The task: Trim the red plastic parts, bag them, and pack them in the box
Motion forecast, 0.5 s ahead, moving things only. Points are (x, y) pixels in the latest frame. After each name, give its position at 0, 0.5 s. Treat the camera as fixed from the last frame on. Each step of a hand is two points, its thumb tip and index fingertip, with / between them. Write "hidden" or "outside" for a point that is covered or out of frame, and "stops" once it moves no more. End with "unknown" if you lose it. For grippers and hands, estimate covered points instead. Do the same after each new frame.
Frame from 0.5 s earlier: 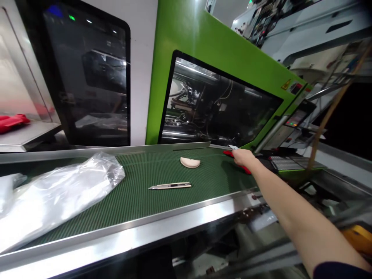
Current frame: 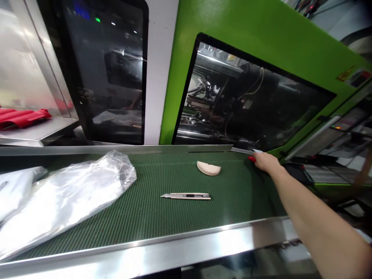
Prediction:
right hand: (251, 162)/(255, 159) (203, 165)/(202, 165)

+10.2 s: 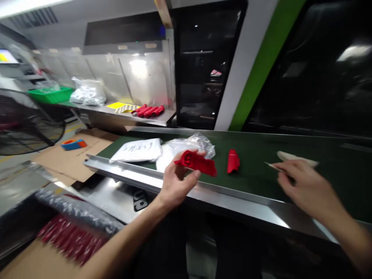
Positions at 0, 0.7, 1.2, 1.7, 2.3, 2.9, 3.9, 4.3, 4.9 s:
red plastic housing: (196, 163) (177, 274) outside outside outside outside (180, 269) outside outside
slim metal utility knife: (282, 170) (253, 209) (223, 249) (220, 251) (221, 255) (221, 265) hidden hidden (242, 273)
left hand: (199, 171)/(201, 150) (172, 238)/(193, 227) (185, 256)/(195, 263) (182, 256)/(194, 264) (183, 260)/(196, 271) (182, 257)/(194, 268) (179, 228)/(185, 235) (190, 252)/(186, 247) outside

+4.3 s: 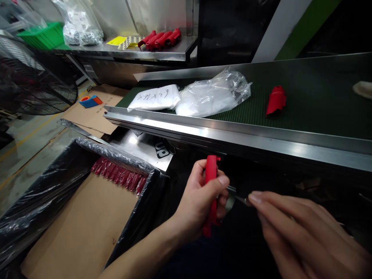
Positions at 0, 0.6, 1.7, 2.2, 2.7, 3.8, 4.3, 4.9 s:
red plastic housing: (211, 194) (222, 216) (225, 227) (226, 236) (219, 252) (214, 190) (215, 184) (236, 110)
slim metal utility knife: hidden (269, 197) (260, 200) (276, 193) (276, 209) (248, 227) (239, 223) (330, 107)
left hand: (227, 174)/(218, 173) (249, 209)/(233, 195) (248, 215)/(244, 204) (243, 222)/(256, 218) (227, 210)/(275, 258) (207, 160)/(230, 161) (204, 154)/(223, 152) (248, 85)/(240, 78)

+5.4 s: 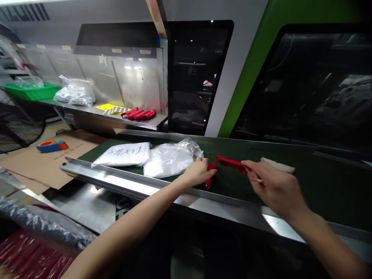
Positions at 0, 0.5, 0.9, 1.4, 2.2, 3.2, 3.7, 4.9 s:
red plastic housing: (232, 164) outside outside outside outside outside outside outside
slim metal utility knife: (259, 181) (227, 225) outside outside outside outside outside outside
left hand: (216, 170)/(210, 166) outside/(224, 266) outside outside outside (158, 271)/(168, 265) (157, 255)/(164, 252) outside
right hand: (253, 176)/(241, 165) outside/(199, 273) outside outside outside outside outside outside

